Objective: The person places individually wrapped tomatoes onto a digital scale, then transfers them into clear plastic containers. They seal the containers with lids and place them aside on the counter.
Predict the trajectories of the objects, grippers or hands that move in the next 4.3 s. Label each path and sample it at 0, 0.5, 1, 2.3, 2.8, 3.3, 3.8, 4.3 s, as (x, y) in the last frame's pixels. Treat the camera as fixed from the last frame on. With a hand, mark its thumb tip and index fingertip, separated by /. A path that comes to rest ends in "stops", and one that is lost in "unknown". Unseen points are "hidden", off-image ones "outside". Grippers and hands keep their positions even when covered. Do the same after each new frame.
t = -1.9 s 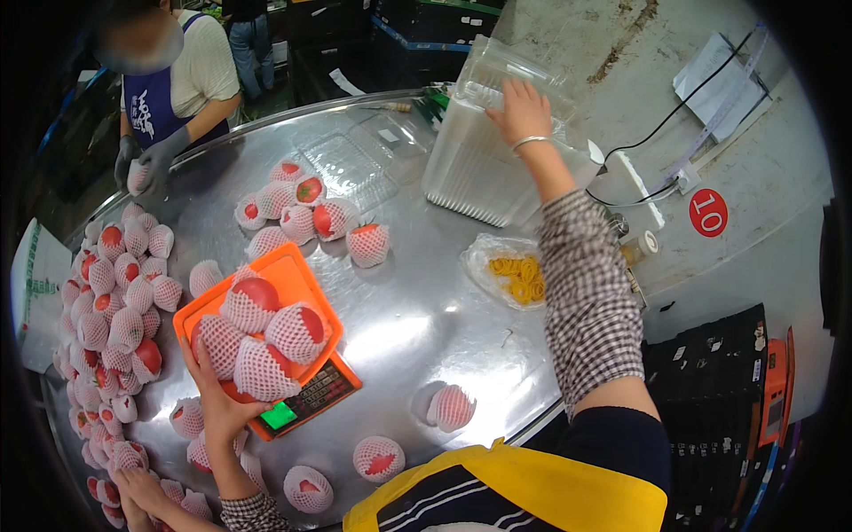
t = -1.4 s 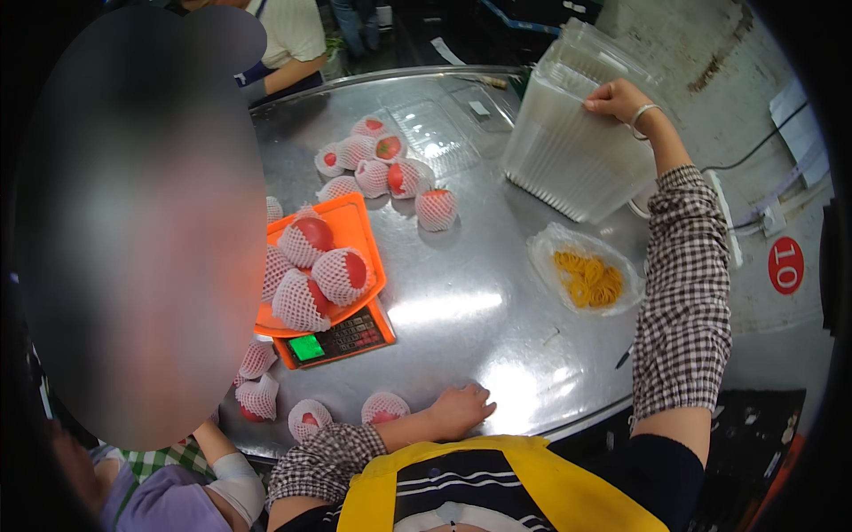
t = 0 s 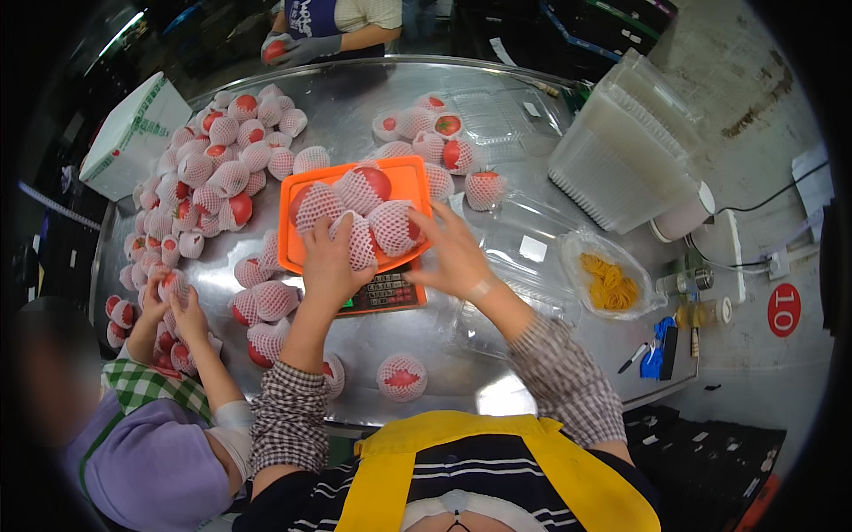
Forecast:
tomato in white foam net: (395, 227) (534, 282) (548, 320) (584, 316) stops
tomato in white foam net: (351, 241) (361, 230) (500, 313) (523, 305) (523, 305) (523, 305) (514, 304) (505, 303)
tomato in white foam net: (363, 188) (363, 188) (363, 188) (528, 329) (560, 336) stops
tomato in white foam net: (318, 209) (318, 209) (318, 209) (478, 324) (502, 331) (543, 331) (522, 312) (577, 302)
left hand: (369, 267)/(349, 216) (370, 249)/(347, 209) (487, 331)/(509, 298) (471, 315)/(478, 302) (495, 315)/(489, 299) (534, 350)/(521, 302) (533, 335)/(503, 288) (503, 322)/(520, 281)
right hand: (418, 273)/(420, 220) (523, 293)/(543, 264) (536, 334)/(555, 299) (515, 345)/(515, 314) (501, 360)/(518, 304) (563, 339)/(553, 304) (523, 361)/(530, 348) (572, 312)/(587, 279)

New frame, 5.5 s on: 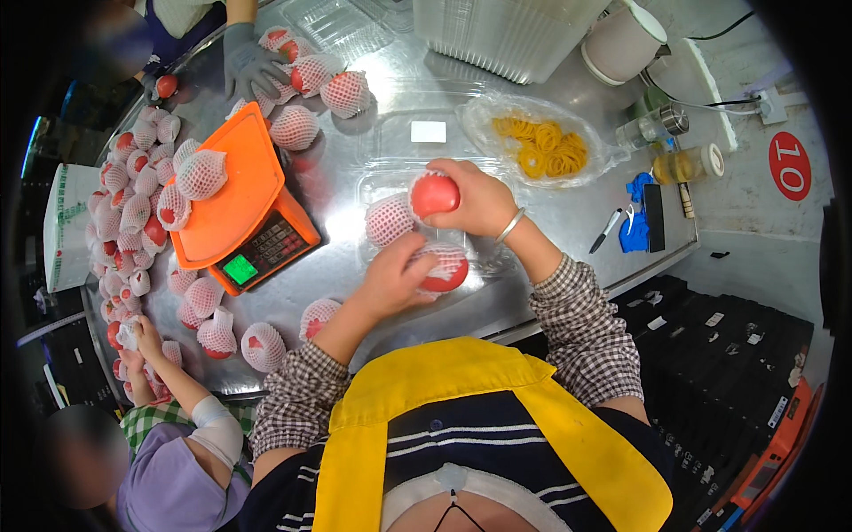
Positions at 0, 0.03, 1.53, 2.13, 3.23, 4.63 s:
tomato in white foam net: (391, 221) (391, 221) (384, 223) (396, 240) stops
tomato in white foam net: (441, 266) (435, 267) (339, 227) (341, 226) (429, 233) (481, 238)
left hand: (431, 293)/(432, 254) (429, 291)/(422, 248) (309, 226)/(340, 204) (312, 226)/(339, 206) (423, 247)/(401, 211) (467, 247)/(467, 230)
right hand: (433, 220)/(435, 166) (434, 223)/(432, 170) (405, 246)/(377, 203) (452, 233)/(420, 198) (486, 208)/(482, 173) (487, 265)/(490, 216)

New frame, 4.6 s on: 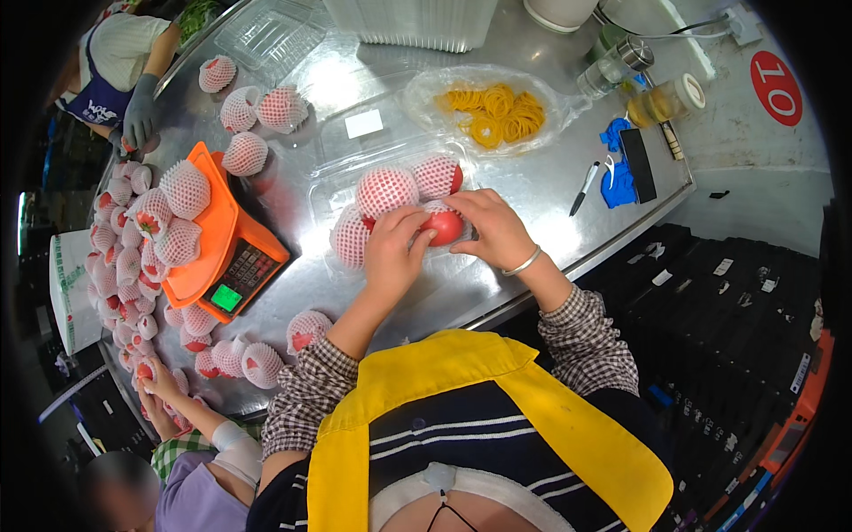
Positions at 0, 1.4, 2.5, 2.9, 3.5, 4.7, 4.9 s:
clear plastic clamshell container: (386, 176) (397, 224) (397, 204) (392, 207) (390, 211) (363, 181) (358, 174)
left hand: (430, 235)/(425, 217) (339, 293)/(343, 291) (335, 269)/(341, 279) (332, 277)/(338, 288) (393, 260)/(393, 205) (289, 124)/(291, 90) (302, 122)/(296, 80)
right hand: (456, 249)/(446, 198) (486, 234)/(483, 232) (484, 211)/(484, 226) (480, 214)/(478, 226) (489, 214)/(482, 211) (441, 239)/(468, 199) (433, 238)/(439, 188)

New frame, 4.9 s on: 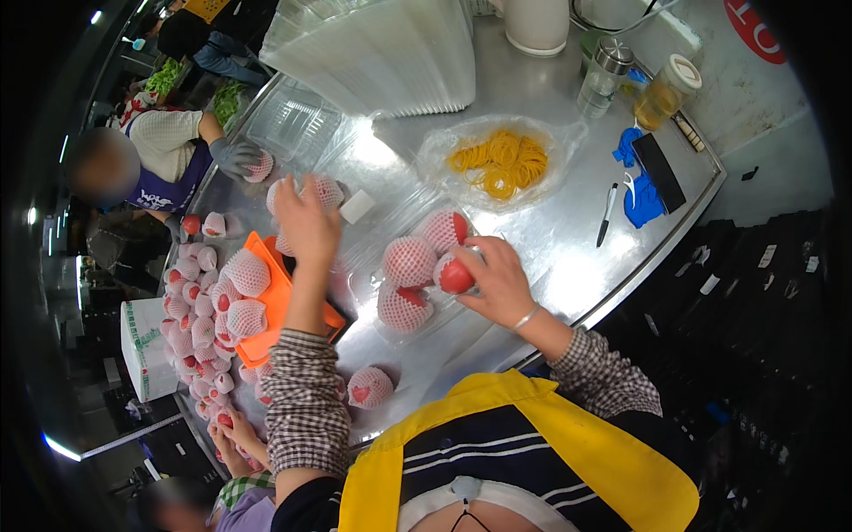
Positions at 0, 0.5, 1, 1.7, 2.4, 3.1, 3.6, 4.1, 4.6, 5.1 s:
tomato in white foam net: (445, 230) (456, 229) (440, 293) (454, 291) (450, 293) (449, 294) (451, 294) (454, 291) (444, 296) (445, 287)
tomato in white foam net: (457, 273) (481, 267) (485, 218) (454, 230) (458, 232) (449, 216) (486, 240) (459, 228) (463, 237) (452, 232)
left hand: (336, 206)/(320, 172) (450, 246)/(461, 216) (439, 320)/(451, 280) (451, 313)/(469, 276) (447, 314)/(462, 282) (445, 320)/(460, 283) (446, 317)/(460, 283) (451, 312)/(461, 280) (442, 316)/(454, 283) (447, 308)/(441, 261)
right hand: (468, 293)/(463, 248) (494, 274)/(494, 237) (506, 193)/(491, 190) (454, 248)/(442, 215) (478, 244)/(442, 214) (454, 239)/(434, 200) (489, 217)/(479, 225) (474, 264)/(458, 219) (470, 255)/(442, 219) (451, 279)/(450, 236)

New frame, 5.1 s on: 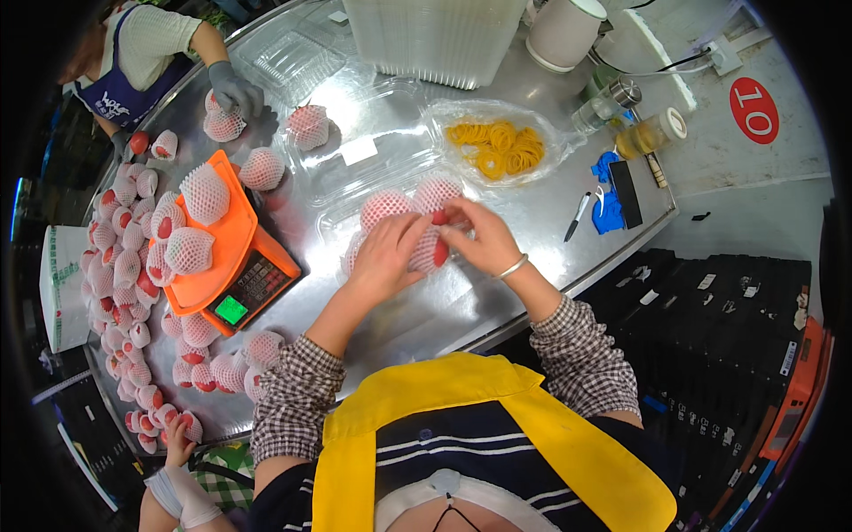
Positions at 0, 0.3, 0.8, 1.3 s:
left hand: (418, 272)/(428, 221) (417, 271)/(407, 220) (429, 272)/(408, 229) (405, 291)/(393, 260)
right hand: (434, 241)/(439, 199) (426, 263)/(434, 214) (449, 275)/(434, 216) (453, 267)/(422, 230)

